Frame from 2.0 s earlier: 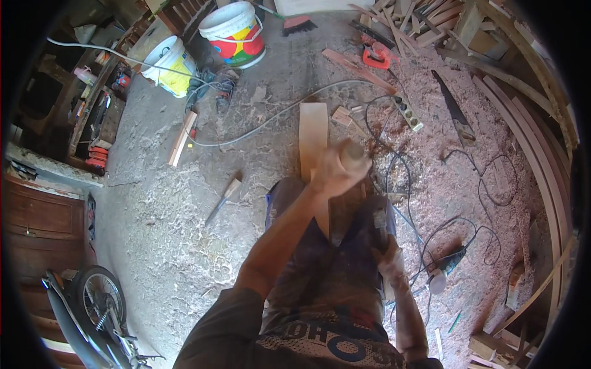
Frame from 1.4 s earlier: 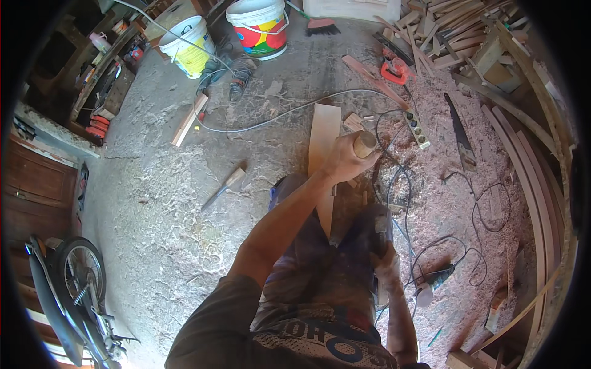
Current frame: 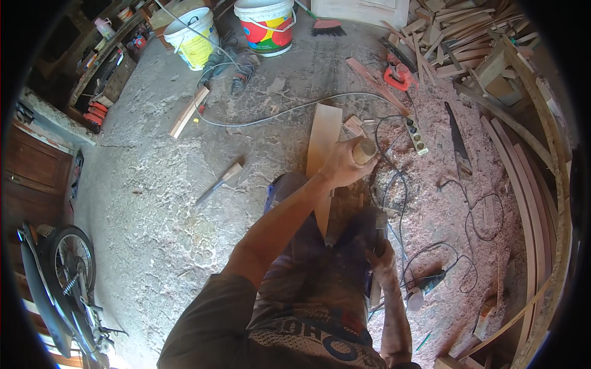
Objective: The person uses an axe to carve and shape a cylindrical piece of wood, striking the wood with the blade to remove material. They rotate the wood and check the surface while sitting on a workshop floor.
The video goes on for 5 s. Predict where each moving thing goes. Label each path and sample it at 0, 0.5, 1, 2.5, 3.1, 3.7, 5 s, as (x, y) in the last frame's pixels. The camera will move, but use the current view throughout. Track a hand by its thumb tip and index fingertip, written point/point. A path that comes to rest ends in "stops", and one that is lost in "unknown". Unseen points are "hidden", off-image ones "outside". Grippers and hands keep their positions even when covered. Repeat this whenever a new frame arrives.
wooden-handled chisel: (361, 154) (355, 154) (354, 146) (360, 162) (355, 166) (363, 161) (364, 157)
small axe with wooden handle: (380, 242) (452, 183) (390, 190) (527, 204) (483, 199) (409, 226) (395, 230)
left hand: (376, 161)/(368, 152) (371, 161)/(364, 154) (368, 152)/(364, 142) (374, 167)/(367, 159) (369, 174)/(363, 167) (381, 176)/(372, 169) (380, 165)/(372, 158)
right hand: (367, 251)/(375, 243) (414, 195)/(438, 169) (381, 210)/(392, 189) (471, 191)/(494, 176) (417, 196)/(433, 181) (390, 239)/(398, 217) (380, 245)/(389, 225)

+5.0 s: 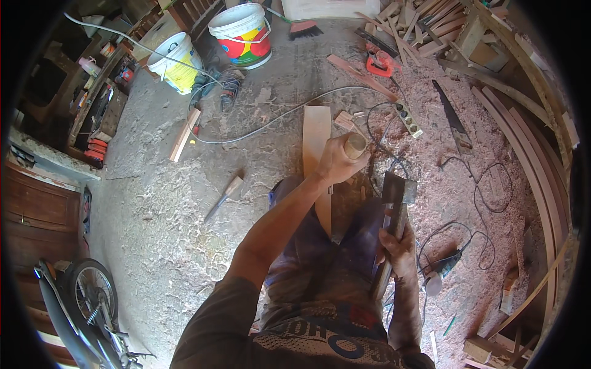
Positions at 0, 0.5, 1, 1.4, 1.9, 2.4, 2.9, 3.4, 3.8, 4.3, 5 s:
wooden-handled chisel: (352, 149) (354, 154) (354, 168) (352, 158) (351, 168) (345, 158) (345, 155) (340, 146) (336, 141) (336, 163) (338, 163)
small axe with wooden handle: (394, 217) (396, 216) (395, 217) (396, 219) (397, 220) (395, 215) (384, 161) (430, 128) (427, 101) (369, 174) (403, 213)
left hand: (369, 155)/(360, 149) (369, 159)/(359, 154) (368, 170)/(358, 165) (367, 161)/(357, 158) (367, 170)/(357, 167) (363, 163)/(355, 158) (361, 161)/(357, 152) (354, 152)/(349, 149) (351, 147)/(345, 145) (355, 172)/(353, 160) (351, 155)/(344, 156)
right hand: (381, 234)/(388, 212) (382, 233)/(389, 211) (383, 233)/(389, 212) (382, 233)/(389, 214) (384, 234)/(389, 215) (379, 232)/(385, 212) (385, 200)/(393, 167) (400, 164)/(411, 136) (410, 144)/(421, 105) (374, 197)/(380, 181) (384, 236)/(392, 210)

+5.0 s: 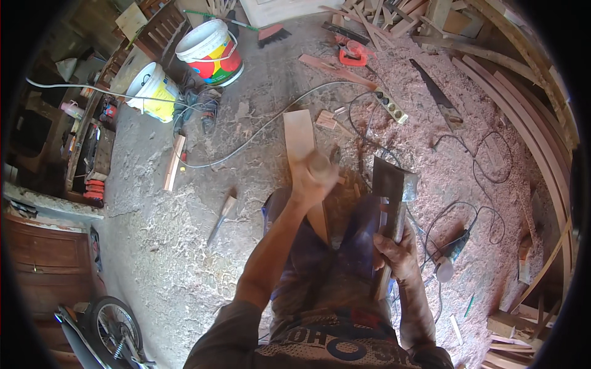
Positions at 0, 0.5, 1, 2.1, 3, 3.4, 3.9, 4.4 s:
wooden-handled chisel: (319, 170) (315, 160) (317, 166) (306, 175) (319, 194) (319, 140) (317, 144) (332, 150)
small axe with wooden handle: (392, 210) (381, 210) (370, 205) (322, 165) (336, 176) (375, 199) (399, 219) (395, 221)
left hand: (331, 159)/(323, 161) (335, 158)/(326, 159) (335, 165)/(325, 164) (329, 172)/(325, 163) (333, 175)/(327, 172) (343, 149)/(336, 150) (350, 152)/(339, 151) (349, 151)/(341, 148)
right hand: (375, 238)/(381, 208) (365, 234)/(372, 206) (365, 228)/(374, 194) (360, 196)/(356, 165) (360, 201)/(359, 181) (370, 228)/(379, 205) (382, 242)/(389, 224) (378, 244)/(385, 223)

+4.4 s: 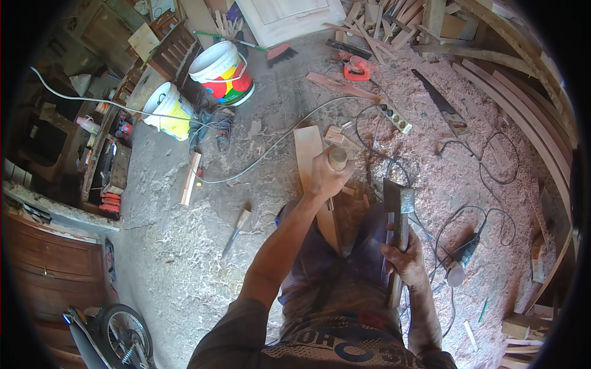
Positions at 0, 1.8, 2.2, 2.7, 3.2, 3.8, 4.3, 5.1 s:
wooden-handled chisel: (337, 161) (334, 218) (345, 196) (324, 168) (323, 173) (329, 202) (328, 205) (316, 168)
small axe with wooden handle: (399, 224) (383, 211) (393, 230) (391, 226) (387, 226) (338, 182) (338, 184) (373, 211)
left hand: (353, 162)/(345, 159) (360, 235)/(353, 234) (355, 183)/(348, 184) (341, 167)/(332, 166) (340, 171)/(332, 170) (342, 180)/(336, 174) (339, 186)/(339, 176) (339, 165)/(337, 166)
right hand: (383, 247)/(390, 228) (375, 231)/(384, 208) (377, 249)/(383, 232) (374, 247)/(380, 231) (370, 248)/(377, 230) (362, 206)/(358, 184) (363, 211)/(359, 189) (371, 234)/(379, 215)

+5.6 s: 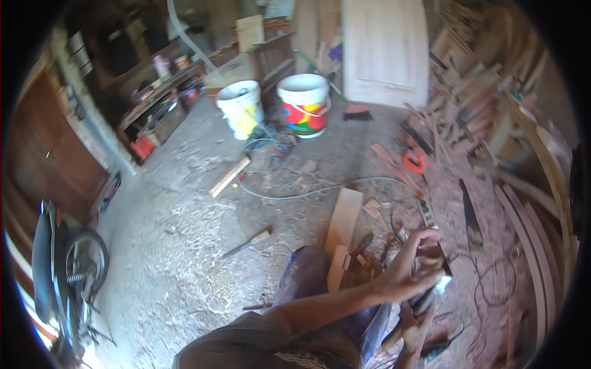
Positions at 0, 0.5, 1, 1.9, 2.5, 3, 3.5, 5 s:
wooden-handled chisel: (427, 272) (372, 301) (370, 305) (363, 309) (364, 307) (363, 305) (363, 305) (437, 273)
small axe with wooden handle: (426, 300) (389, 305) (387, 305) (374, 320) (374, 314) (375, 316) (376, 316) (434, 296)
left hand: (436, 270)/(431, 241) outside/(329, 325) outside/(274, 338) outside/(279, 228) (373, 233)/(386, 197) (403, 243)/(399, 212) (403, 242)/(408, 224) (402, 290)/(412, 275)
right hand: (402, 306)/(418, 292) (380, 324)/(391, 317) (378, 332)/(388, 328) (367, 330)/(377, 325) (367, 328)/(378, 322) (366, 328)/(377, 321) (365, 328)/(377, 321) (415, 296)/(425, 283)

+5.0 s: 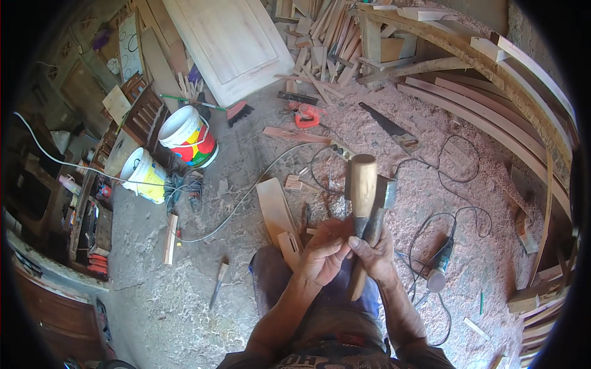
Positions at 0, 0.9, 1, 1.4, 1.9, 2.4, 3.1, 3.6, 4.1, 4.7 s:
wooden-handled chisel: (361, 205) (365, 248) (364, 251) (335, 267) (334, 267) (333, 267) (333, 267) hidden hidden (336, 266)
small axe with wooden handle: (373, 226) (381, 257) (374, 261) (353, 261) (352, 261) (350, 262) (351, 262) (357, 255) (349, 258) (353, 263)
left hand: (338, 241)/(339, 222) (341, 262)/(331, 235) (308, 292)/(269, 252) outside outside outside outside (221, 241)/(232, 194) (245, 211)/(266, 185) (302, 277)/(290, 256)
right hand: (352, 239)/(357, 221) (370, 270)/(378, 266) (367, 273)/(375, 266) (362, 278)/(364, 265) stops

